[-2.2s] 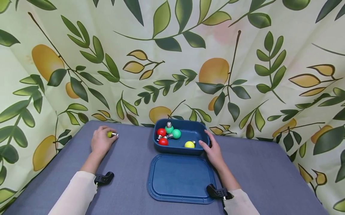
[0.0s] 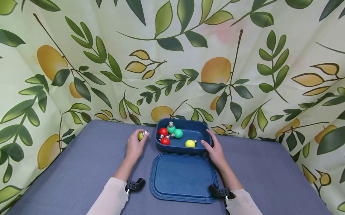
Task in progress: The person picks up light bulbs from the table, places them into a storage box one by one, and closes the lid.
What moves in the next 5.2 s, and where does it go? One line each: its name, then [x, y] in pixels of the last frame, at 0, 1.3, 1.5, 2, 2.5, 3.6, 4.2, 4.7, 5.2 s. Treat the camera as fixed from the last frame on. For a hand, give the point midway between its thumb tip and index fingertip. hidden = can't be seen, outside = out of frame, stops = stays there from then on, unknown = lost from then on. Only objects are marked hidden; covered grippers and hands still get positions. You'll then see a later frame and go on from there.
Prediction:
yellow light bulb: [141, 136] [145, 136] [146, 135] [153, 130] [166, 130] [174, 140] [174, 140] [175, 140] [184, 144]
left hand: [147, 133] [150, 132] [151, 130] [159, 127] [172, 127] [178, 135] [178, 136] [178, 135] [179, 131]

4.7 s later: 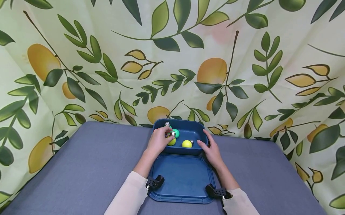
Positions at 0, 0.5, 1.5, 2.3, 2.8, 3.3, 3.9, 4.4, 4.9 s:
yellow light bulb: [172, 140] [182, 145] stops
blue plastic lid: [181, 178] [181, 178] [181, 178] [181, 178] [181, 178] [181, 176] [181, 168] [181, 167] [185, 160]
left hand: [175, 135] [176, 132] [150, 150] [152, 168] [154, 177] [155, 174] [153, 161] [152, 161] [152, 152]
right hand: [203, 135] [206, 132] [212, 162] [208, 174] [209, 183] [210, 180] [213, 164] [213, 165] [223, 157]

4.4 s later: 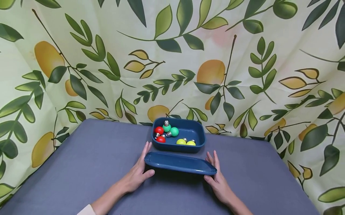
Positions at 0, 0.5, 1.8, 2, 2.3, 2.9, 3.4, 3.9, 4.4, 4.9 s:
blue plastic lid: [180, 163] [184, 156] [187, 112] [186, 112] [184, 116] [180, 128] [179, 133] stops
blue storage box: [178, 135] [178, 135] [178, 135] [178, 135] [178, 135] [178, 135] [178, 135] [178, 135] [178, 135] [190, 142]
left hand: [152, 157] [153, 148] [158, 112] [158, 111] [161, 114] [162, 125] [161, 129] stops
right hand: [211, 162] [221, 153] [221, 116] [217, 116] [210, 118] [203, 128] [202, 131] stops

